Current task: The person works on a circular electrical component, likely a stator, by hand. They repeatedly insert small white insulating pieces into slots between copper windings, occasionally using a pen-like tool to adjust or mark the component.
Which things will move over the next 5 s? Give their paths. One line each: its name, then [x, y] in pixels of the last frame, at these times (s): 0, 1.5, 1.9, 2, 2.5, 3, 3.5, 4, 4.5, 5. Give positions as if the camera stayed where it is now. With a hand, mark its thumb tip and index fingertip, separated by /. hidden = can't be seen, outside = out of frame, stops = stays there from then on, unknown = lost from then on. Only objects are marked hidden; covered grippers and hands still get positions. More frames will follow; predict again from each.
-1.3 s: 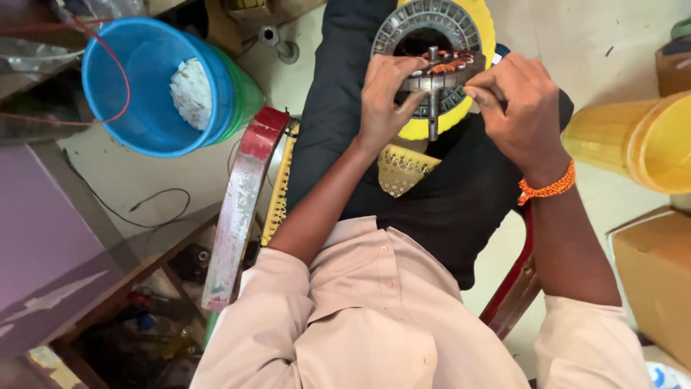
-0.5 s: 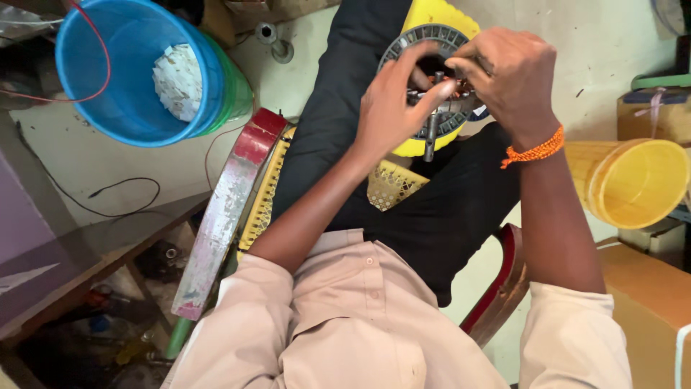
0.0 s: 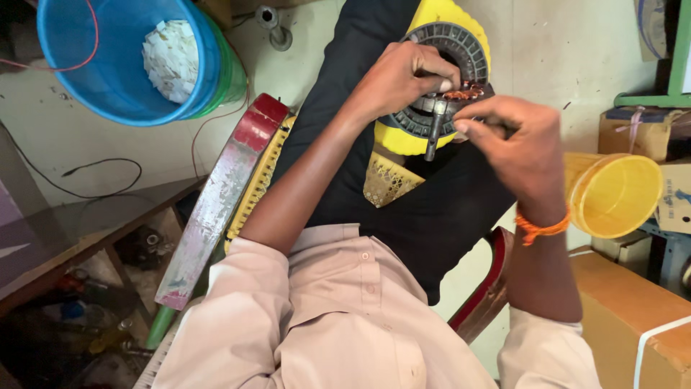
left hand: [448, 86]/[456, 79] [437, 121]/[440, 97] [442, 116]/[442, 93] [443, 115]/[441, 91] [443, 117]/[442, 88] [465, 86]/[459, 66] [448, 86]/[458, 76] [448, 92]/[453, 77] [449, 121]/[447, 92] [449, 117]/[451, 85]
right hand: [464, 126]/[464, 119] [480, 122]/[486, 123] [480, 97]/[484, 94] [484, 98]/[487, 94] [491, 94]/[495, 97] [479, 55]/[492, 56] [460, 120]/[462, 118] [449, 150]/[447, 144] [481, 136]/[489, 136] [488, 71]/[493, 72]

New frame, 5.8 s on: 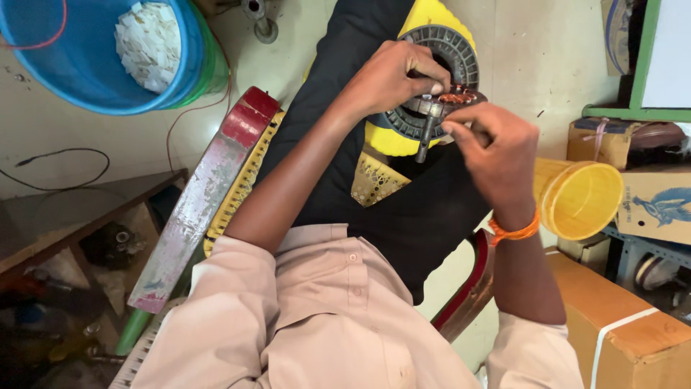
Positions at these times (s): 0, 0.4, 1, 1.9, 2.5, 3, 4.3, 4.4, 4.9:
stator with copper windings and steel shaft: [435, 106] [432, 109] [433, 112] [435, 106] [434, 107] [429, 111] [458, 73] stops
left hand: [437, 90]/[448, 80] [434, 96]/[446, 86] [443, 132]/[456, 93] [455, 99]/[450, 72] [439, 96]/[451, 86] [433, 100]/[445, 91] [344, 80]/[337, 72] outside outside
right hand: [447, 124]/[456, 119] [447, 139]/[451, 135] [457, 158]/[456, 157] [470, 66]/[482, 66] [459, 115]/[462, 113] [445, 143]/[445, 135] [511, 117]/[518, 98] [523, 100]/[526, 89] [517, 78]/[516, 70]

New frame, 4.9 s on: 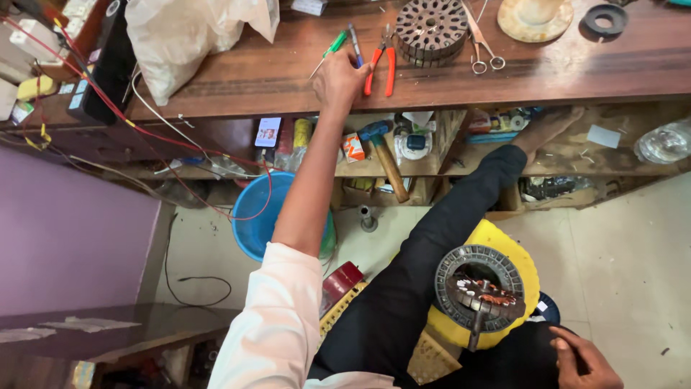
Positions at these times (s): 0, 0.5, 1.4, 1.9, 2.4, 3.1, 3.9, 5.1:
stator with copper windings and steel shaft: [483, 299] [483, 299] [483, 299] [483, 299] [482, 332] [477, 332] [481, 319] [481, 319]
grey ballpoint pen: [354, 42] [360, 20] outside outside [512, 388] [501, 386] outside outside
blue pen cap: [360, 61] [341, 49] outside [423, 341] [450, 357] [449, 358] [458, 353] [492, 376]
left hand: [376, 59]/[354, 57] [350, 47]/[343, 54] outside [439, 362]/[436, 338] [472, 354]/[472, 336] [473, 355]/[469, 337] [455, 357]/[473, 347] [481, 377]/[508, 356]
right hand: [559, 336]/[556, 328] [561, 343]/[558, 336] outside outside/[523, 381] [489, 357]/[498, 357] [483, 356]/[493, 360] outside [499, 381]/[501, 368]

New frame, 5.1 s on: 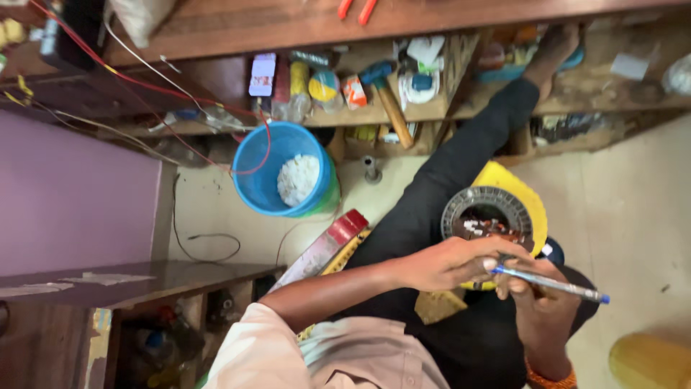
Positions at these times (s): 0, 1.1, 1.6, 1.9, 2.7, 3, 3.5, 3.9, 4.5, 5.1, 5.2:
left hand: [493, 269]/[520, 248] [360, 8]/outside [446, 227]/[449, 186] [472, 253]/[496, 214] [482, 253]/[488, 224] [477, 249]/[478, 228] [480, 249]/[478, 228] [484, 251]/[483, 228] [491, 248]/[488, 225] [498, 235]/[496, 214] [508, 228]/[507, 214]
right hand: [509, 277]/[511, 266] [543, 241]/[547, 250] [561, 246]/[563, 241] [507, 273]/[509, 268] [487, 278]/[490, 280] [503, 295]/[511, 288] [521, 269]/[525, 273] [521, 236]/[525, 239] [530, 239]/[538, 246] [537, 203]/[545, 207] [529, 202]/[541, 206]

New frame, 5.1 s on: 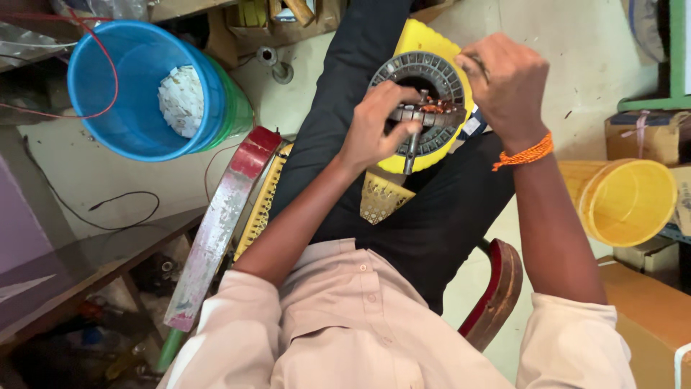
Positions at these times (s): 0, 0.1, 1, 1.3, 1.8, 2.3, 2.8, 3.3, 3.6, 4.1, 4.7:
left hand: [426, 113]/[419, 87] [435, 101]/[431, 82] [416, 105]/[426, 98] [417, 104]/[425, 99] [416, 119]/[420, 97] [415, 134]/[411, 110] [428, 110]/[421, 78] [418, 100]/[425, 93] [419, 104]/[425, 97] [425, 136]/[427, 95] [420, 132]/[416, 100]
right hand: [462, 61]/[471, 63] [453, 60]/[467, 63] [431, 132]/[432, 125] [430, 132]/[432, 125] [415, 167]/[412, 166] [466, 130]/[473, 131] [445, 70]/[453, 63] [429, 130]/[435, 126] [428, 142]/[432, 140] [419, 160]/[421, 160] [439, 110]/[452, 112]

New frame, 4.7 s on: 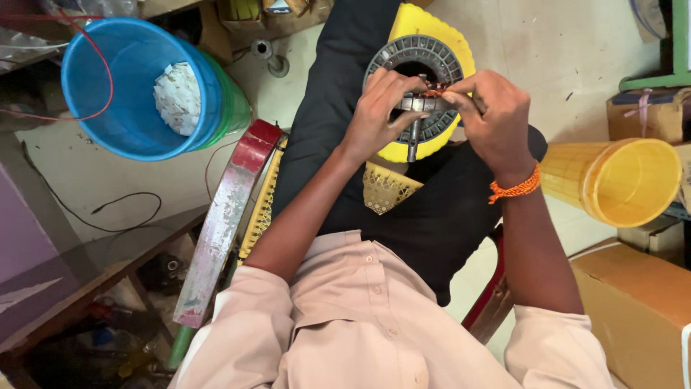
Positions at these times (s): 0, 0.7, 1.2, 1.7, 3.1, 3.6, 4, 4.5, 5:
left hand: [424, 115]/[420, 82] [425, 114]/[420, 85] [427, 113]/[422, 82] [430, 111]/[423, 80] [436, 114]/[428, 79] [434, 78]/[440, 71] [423, 82]/[432, 74] stops
right hand: [444, 91]/[457, 93] [451, 89]/[461, 89] [449, 74]/[463, 75] [443, 93]/[458, 93] [456, 46]/[471, 48] [454, 55]/[462, 54] [456, 96]/[462, 90] [439, 114]/[438, 106] [432, 132]/[429, 128]

